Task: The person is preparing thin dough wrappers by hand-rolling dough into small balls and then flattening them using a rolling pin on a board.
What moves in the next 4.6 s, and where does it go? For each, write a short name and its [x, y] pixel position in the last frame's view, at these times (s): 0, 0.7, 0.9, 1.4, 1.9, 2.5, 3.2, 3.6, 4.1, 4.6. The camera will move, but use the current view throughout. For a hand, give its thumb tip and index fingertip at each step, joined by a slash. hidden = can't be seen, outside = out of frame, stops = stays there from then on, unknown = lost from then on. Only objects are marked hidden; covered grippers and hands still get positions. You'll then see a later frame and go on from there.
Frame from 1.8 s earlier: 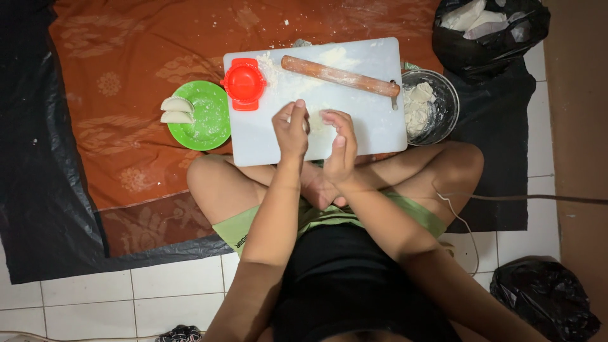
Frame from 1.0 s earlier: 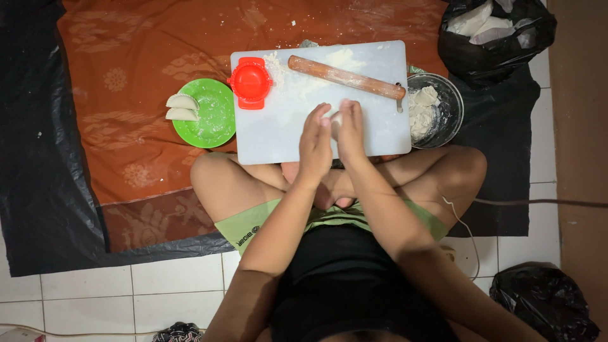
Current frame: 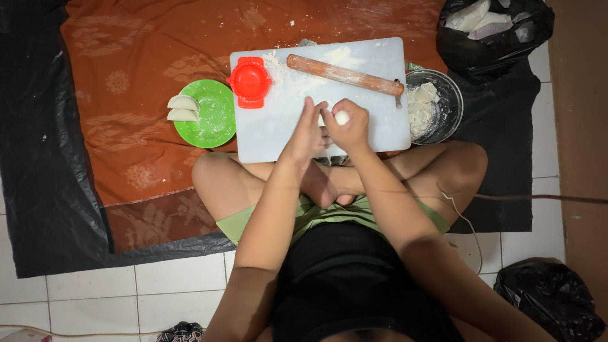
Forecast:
small piece of white dough: [342, 118] [323, 126] [324, 131] [352, 117] [318, 119] [347, 127] [315, 122] [333, 125] [353, 127] [305, 123]
left hand: [305, 96]/[325, 99] [315, 108]/[328, 114] [304, 107]/[329, 123] [308, 105]/[319, 97] [324, 111]/[326, 103] [321, 103]/[336, 102] [299, 109]/[310, 97] [309, 103]/[320, 109] [311, 115]/[323, 107] [273, 116]/[305, 111]
right hand: [325, 112]/[332, 117] [370, 109]/[348, 98] [353, 132]/[332, 107] [332, 108]/[345, 115] [365, 125]/[344, 100] [332, 115]/[339, 126] [356, 137]/[333, 110] [335, 131]/[314, 124] [335, 122]/[344, 130] [351, 131]/[330, 105]

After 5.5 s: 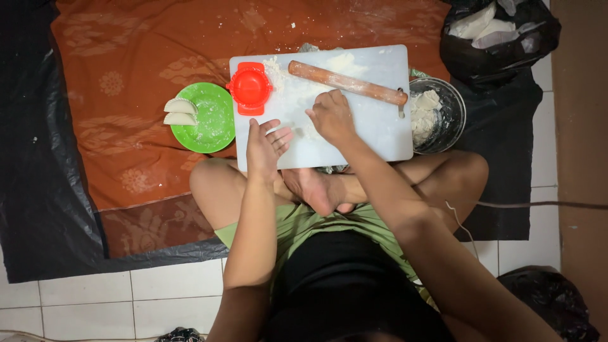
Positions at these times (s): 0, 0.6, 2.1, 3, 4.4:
left hand: [249, 119]/[277, 120] [268, 130]/[288, 134] [277, 138]/[288, 141] [289, 138]/[292, 136] [323, 104]/[326, 118]
right hand: [306, 110]/[319, 116] [313, 137]/[305, 126] [317, 135]/[321, 123] [316, 111]/[329, 118] [369, 126]/[344, 110]

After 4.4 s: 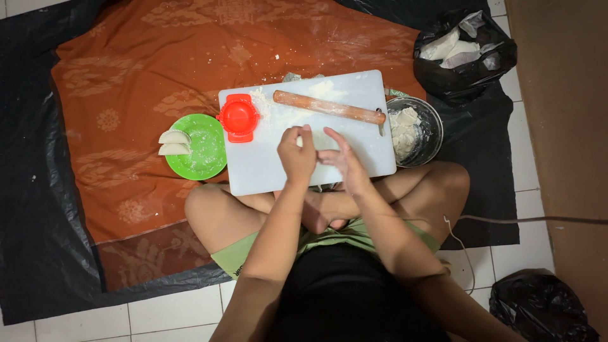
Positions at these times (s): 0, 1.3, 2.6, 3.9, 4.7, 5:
small piece of white dough: [300, 142] hidden [324, 144] [320, 131] [321, 122] [321, 122]
wooden rolling pin: [330, 107] [330, 107] [349, 95] [361, 128] [341, 135] [327, 110]
left hand: [307, 127]/[310, 139] [292, 146]/[297, 146] [312, 126]/[295, 102] [323, 142]/[314, 123] [318, 125]/[309, 112] [303, 98]/[298, 81]
right hand: [350, 144]/[327, 130] [304, 139]/[304, 128] [364, 119]/[370, 100] [375, 148]/[383, 132] [356, 142]/[352, 133] [339, 118]/[338, 104]

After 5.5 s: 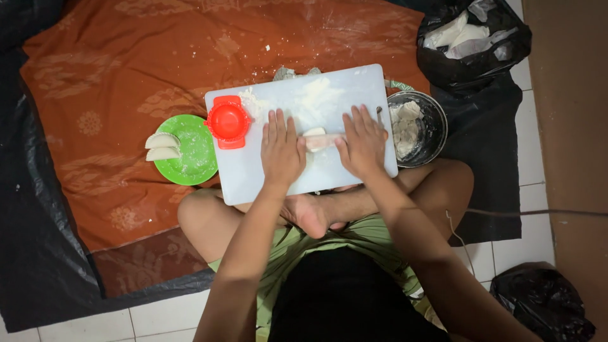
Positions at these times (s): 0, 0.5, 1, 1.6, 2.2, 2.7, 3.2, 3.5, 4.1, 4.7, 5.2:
wooden rolling pin: [325, 141] [321, 127] [322, 151] [323, 126] [325, 154] [370, 119] [345, 148] [328, 165] [325, 161] [325, 156] [322, 149]
left hand: [303, 139]/[291, 119] [300, 116]/[280, 92] [304, 155]/[284, 134] [308, 115]/[289, 94] [305, 175]/[294, 156] [324, 143]/[320, 137] [296, 153]/[278, 144] [308, 149]/[290, 130] [309, 151]/[289, 128] [309, 148]/[287, 124] [305, 141]/[283, 118]
right hand: [337, 138]/[343, 114] [328, 111]/[339, 91] [329, 161]/[337, 136] [332, 106]/[343, 93] [351, 168]/[350, 153] [385, 152]/[377, 146] [370, 173]/[371, 154] [339, 168]/[339, 147] [336, 152]/[343, 128] [338, 141]/[345, 119] [333, 132]/[344, 110]

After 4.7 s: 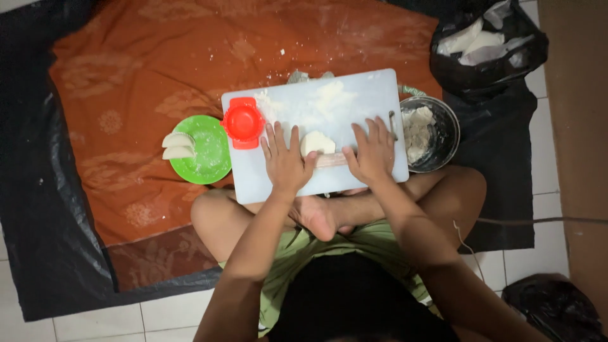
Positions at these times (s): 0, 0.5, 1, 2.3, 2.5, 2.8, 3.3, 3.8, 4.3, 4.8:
small piece of white dough: [318, 145] [318, 145] [318, 145] [318, 145] [319, 146] [327, 142] [328, 155] stops
wooden rolling pin: [332, 160] [329, 152] [326, 140] [357, 138] [371, 128] [384, 133] [349, 172] [336, 154] [333, 152] [332, 162]
left hand: [316, 151]/[296, 127] [313, 144]/[292, 121] [307, 123]/[284, 101] [325, 182]/[316, 167] [323, 166]/[318, 151] [319, 139]/[320, 139] [311, 169]/[297, 152] [318, 133]/[304, 119] [320, 134]/[302, 113] [321, 150]/[300, 126]
right hand: [345, 146]/[353, 125] [340, 136]/[352, 116] [337, 117]/[351, 95] [379, 162]/[382, 148] [387, 161]/[400, 144] [394, 166]/[407, 152] [366, 175]/[366, 169] [348, 122]/[353, 107] [345, 126]/[355, 108] [340, 152]/[345, 126]

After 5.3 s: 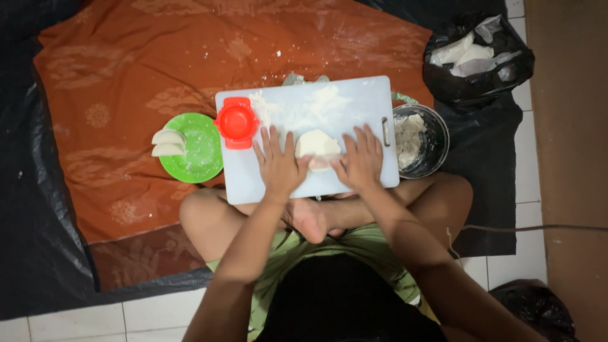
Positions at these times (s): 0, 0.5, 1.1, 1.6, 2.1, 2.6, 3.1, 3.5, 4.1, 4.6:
small piece of white dough: [317, 149] [317, 149] [317, 149] [317, 149] [318, 144] [335, 140] [331, 156] stops
wooden rolling pin: [321, 162] [322, 144] [322, 130] [323, 164] [365, 120] [384, 121] [356, 167] [339, 158] [334, 139] [335, 161]
left hand: [309, 155]/[291, 133] [305, 135]/[285, 112] [299, 101]/[280, 76] [303, 185]/[284, 163] [328, 166]/[333, 146] [331, 138]/[332, 133] [315, 166]/[307, 152] [327, 148]/[310, 126] [316, 118]/[300, 100] [322, 158]/[308, 136]
right hand: [329, 158]/[343, 135] [332, 124]/[350, 102] [335, 94]/[355, 76] [348, 170]/[346, 157] [379, 163]/[386, 147] [392, 167]/[398, 151] [377, 177]/[370, 168] [352, 144]/[351, 123] [348, 115]/[353, 100] [352, 146]/[358, 131]

